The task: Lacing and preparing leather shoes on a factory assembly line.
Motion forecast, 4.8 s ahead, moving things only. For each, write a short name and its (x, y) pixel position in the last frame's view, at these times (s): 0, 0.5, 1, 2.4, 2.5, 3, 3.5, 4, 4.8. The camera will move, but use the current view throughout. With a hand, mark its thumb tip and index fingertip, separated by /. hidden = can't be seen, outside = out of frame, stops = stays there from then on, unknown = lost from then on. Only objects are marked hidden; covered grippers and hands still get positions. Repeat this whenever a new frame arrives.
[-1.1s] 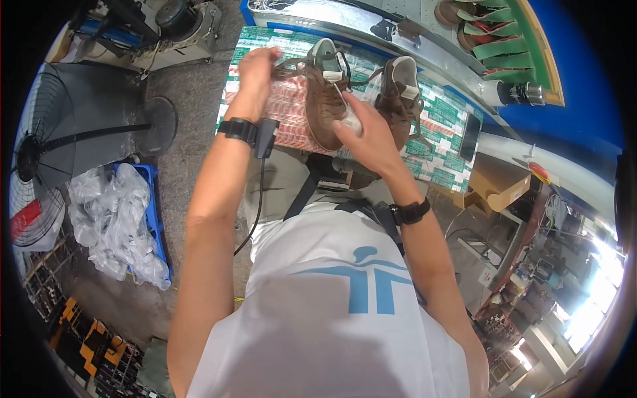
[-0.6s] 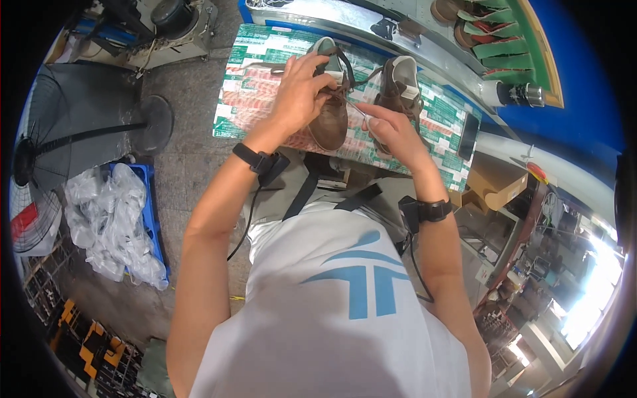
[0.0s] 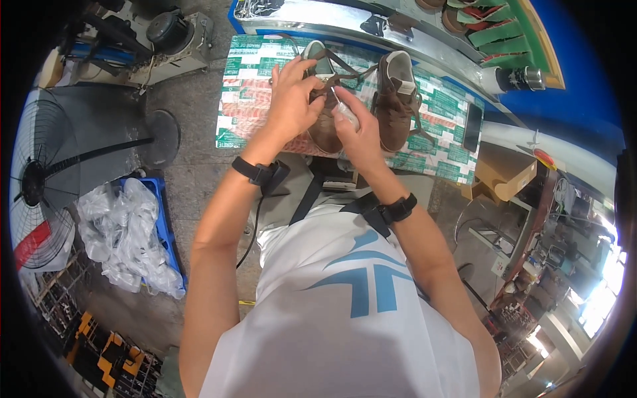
small white glue bottle: (344, 114) (344, 106) (389, 117) (344, 119) (339, 120) (350, 132) (338, 126) (305, 145) (356, 127)
left hand: (320, 98)/(319, 89) (330, 101)/(331, 91) (313, 73)/(309, 71) (329, 66)/(317, 39) (330, 66)/(318, 40) (313, 72)/(305, 76) (316, 29)/(316, 21) (329, 60)/(319, 44) (331, 59)/(318, 42)
right hand: (335, 117)/(338, 93) (340, 110)/(358, 76) (407, 122)/(408, 66) (330, 125)/(333, 101) (325, 126)/(330, 100) (340, 136)/(346, 105) (326, 135)/(332, 103) (299, 154)/(300, 124) (340, 135)/(352, 100)

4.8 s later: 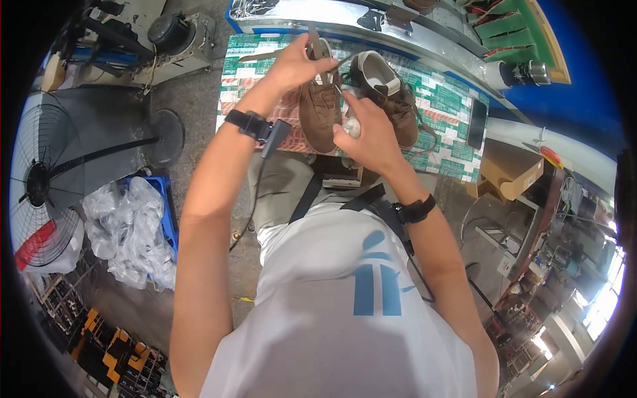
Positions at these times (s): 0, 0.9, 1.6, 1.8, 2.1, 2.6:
brown leather shoe with green insole: (320, 98) (321, 98) (321, 99) (318, 97) (320, 95) (341, 116)
brown leather shoe with grey lining: (388, 97) (388, 97) (388, 97) (388, 97) (388, 97) (363, 84)
small white glue bottle: (351, 124) (398, 131) (355, 162) (395, 132) (426, 113) (428, 111)
left hand: (327, 55)/(314, 39) (328, 91)/(300, 58) (327, 81)/(306, 50) (330, 89)/(305, 56) (339, 103)/(301, 67) (334, 132)/(310, 101)
right hand: (337, 132)/(348, 96) (389, 135)/(398, 101) (345, 164)/(353, 123) (375, 135)/(398, 100) (412, 106)/(435, 89) (367, 101)/(385, 71)

